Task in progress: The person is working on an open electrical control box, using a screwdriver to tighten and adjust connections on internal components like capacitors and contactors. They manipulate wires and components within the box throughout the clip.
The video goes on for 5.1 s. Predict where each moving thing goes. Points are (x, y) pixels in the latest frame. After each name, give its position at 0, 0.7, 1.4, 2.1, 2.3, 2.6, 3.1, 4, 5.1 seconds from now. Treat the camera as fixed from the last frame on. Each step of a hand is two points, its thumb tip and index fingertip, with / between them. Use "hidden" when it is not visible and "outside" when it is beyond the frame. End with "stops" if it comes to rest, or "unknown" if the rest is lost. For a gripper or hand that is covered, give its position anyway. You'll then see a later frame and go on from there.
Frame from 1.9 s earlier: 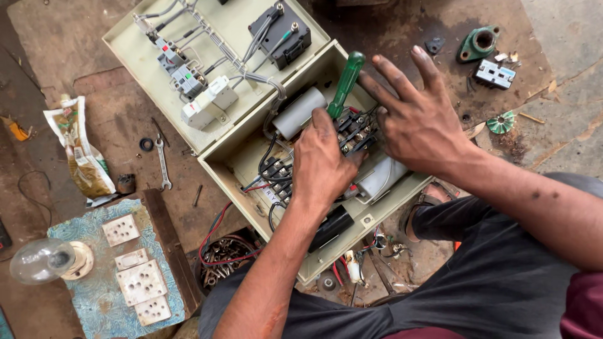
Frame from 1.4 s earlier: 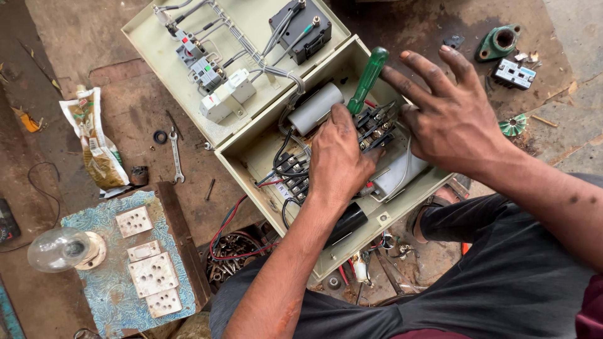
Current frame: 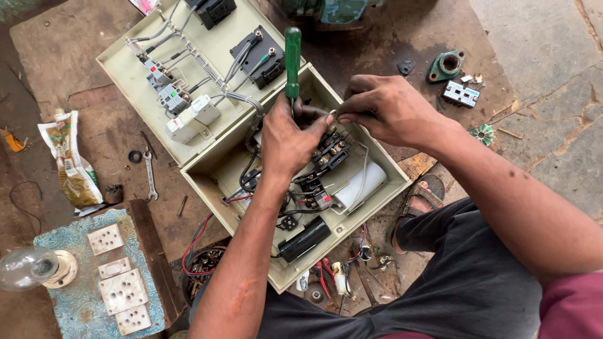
green-handled screwdriver: (292, 85) (281, 84) (298, 86) (303, 91) (299, 100) (286, 101) (359, 97) (441, 69) (423, 85)
wire with red sleeve: (320, 121) (318, 130) (321, 128) (322, 141) (321, 141) (320, 147) (320, 147) hidden (254, 151)
left hand: (327, 118)/(303, 111) (301, 101)/(289, 103) (307, 96)/(291, 103) (315, 106)/(301, 108) (318, 116)/(310, 109) (317, 113)/(303, 114) (348, 132)/(338, 115) (331, 123)/(321, 106) (207, 169)/(191, 155)
right hand: (345, 122)/(339, 113) (353, 104)/(331, 99) (337, 111)/(330, 99) (343, 110)/(327, 91) (343, 108)/(335, 95) (340, 108)/(341, 90) (366, 81)/(361, 52) (477, 38)/(467, 21) (462, 44)/(440, 29)

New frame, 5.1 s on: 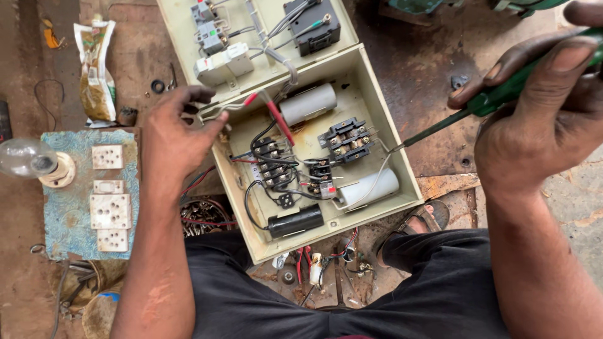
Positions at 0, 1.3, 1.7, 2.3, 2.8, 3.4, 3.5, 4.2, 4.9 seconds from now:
green-handled screwdriver: (495, 97) (346, 106) (326, 110) (331, 116) (304, 128) (296, 134) (296, 130) (297, 131) (291, 138)
wire with red sleeve: (275, 113) (308, 139) hidden hidden hidden hidden hidden hidden hidden
left hand: (222, 117)/(209, 96) (334, 143)/(332, 124) (327, 134)/(326, 130) (321, 137)/(318, 135) (318, 133)/(328, 130) (322, 120)/(326, 125) (319, 123)/(325, 125) (316, 124)/(326, 121) (320, 128)/(328, 121)
right hand: (569, 61)/(546, 35) (328, 108)/(343, 84) (305, 120)/(307, 90) (309, 126)/(313, 103) (325, 104)/(319, 118) (300, 101)/(301, 115) (298, 103)/(307, 123) (302, 85)/(309, 106) (297, 92)/(310, 121)

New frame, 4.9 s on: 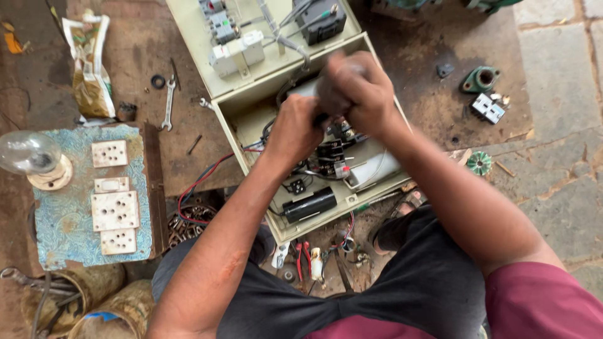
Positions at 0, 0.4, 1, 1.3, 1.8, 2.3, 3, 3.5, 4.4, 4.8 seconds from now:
green-handled screwdriver: (325, 113) (328, 110) (328, 112) (326, 109) (323, 121) (328, 110) (342, 104) (328, 96) (338, 95) (319, 94)
left hand: (331, 117)/(340, 110) (325, 112)/(341, 106) (327, 117)/(337, 110) (325, 116)/(336, 109) (321, 116)/(333, 112) (335, 117)/(333, 114) (335, 119)/(329, 101) (337, 118)/(328, 103) (333, 120)/(336, 117) (340, 112)/(333, 107)
right hand: (336, 70)/(340, 99) (328, 81)/(325, 102) (334, 76)/(345, 109) (335, 62)/(329, 95) (323, 85)/(333, 112) (324, 69)/(331, 102) (329, 118)/(326, 90) (341, 108)/(335, 83) (344, 111)/(340, 70) (374, 86)/(384, 57)

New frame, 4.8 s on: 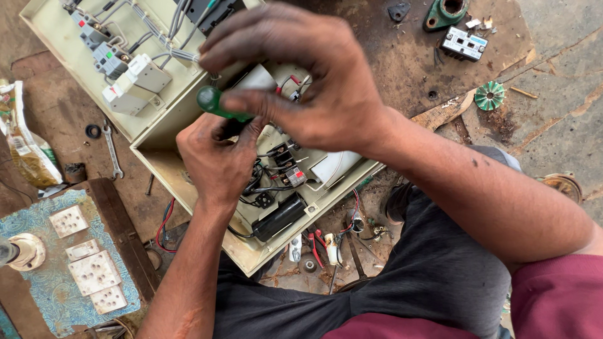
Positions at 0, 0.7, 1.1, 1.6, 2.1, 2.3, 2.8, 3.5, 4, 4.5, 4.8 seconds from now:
green-handled screwdriver: (226, 107) (198, 115) (217, 131) (274, 160) (279, 153) (280, 152) (284, 154) (271, 164) (276, 156) stops
left hand: (260, 117)/(251, 114) (235, 123)/(228, 117) (264, 141)/(265, 128) (297, 180)/(299, 158) (283, 172)/(289, 150) (282, 171)/(285, 151) (290, 157)/(285, 142) (290, 149)/(288, 150) (279, 155)/(274, 159) (280, 155)/(271, 155) (282, 148)/(269, 150)
right hand: (233, 104)/(219, 69) (298, 68)/(259, 64) (249, 134)/(218, 65) (271, 201)/(233, 146) (281, 185)/(259, 151) (283, 185)/(263, 153) (257, 159)/(255, 157) (267, 166)/(297, 182) (255, 182)/(286, 191) (256, 176)/(266, 162) (246, 155)/(245, 141)

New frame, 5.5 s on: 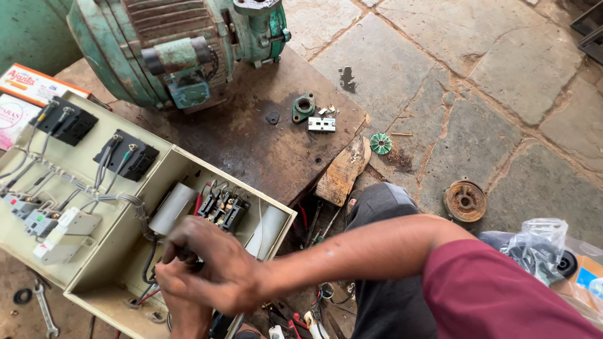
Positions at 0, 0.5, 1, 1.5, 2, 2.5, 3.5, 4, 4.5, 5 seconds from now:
green-handled screwdriver: (191, 261) (191, 259) (186, 248) hidden hidden hidden (192, 261) (182, 254) (172, 263) (188, 252)
left hand: (210, 252)/(201, 249) (210, 251)/(197, 265) (209, 254)/(197, 266) (203, 260)/(201, 257) (207, 254)/(189, 244) (207, 255)/(189, 243) (197, 260)/(197, 259) (200, 254)/(199, 255) (202, 254)/(181, 244) (192, 251)/(179, 246)
right hand: (169, 278)/(174, 258) (162, 292)/(185, 279) (159, 273)/(205, 267) (159, 284)/(198, 277) (135, 281)/(188, 266) (124, 295)/(166, 281) (186, 265)/(176, 256) (180, 271)/(169, 258) (128, 295)/(173, 280) (184, 266)/(162, 264)

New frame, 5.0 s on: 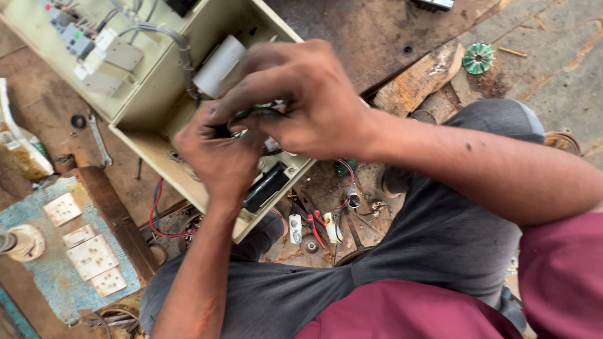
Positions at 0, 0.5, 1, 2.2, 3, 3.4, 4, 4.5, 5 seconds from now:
green-handled screwdriver: (254, 111) (249, 106) (258, 111) (260, 101) (264, 100) (247, 106) (241, 110) (246, 126) (243, 113)
left hand: (256, 113)/(243, 101) (258, 114)/(245, 101) (264, 117)/(253, 101) (263, 119)/(258, 113) (272, 112)/(262, 115) (258, 113)/(257, 108) (259, 106)/(254, 120) (264, 113)/(254, 101) (263, 108)/(261, 109)
right hand: (250, 127)/(227, 114) (245, 130)/(238, 105) (248, 132)/(231, 108) (242, 123)/(236, 102) (250, 130)/(232, 100) (259, 121)/(232, 101) (277, 121)/(246, 115) (260, 147)/(230, 133) (259, 136)/(237, 115)

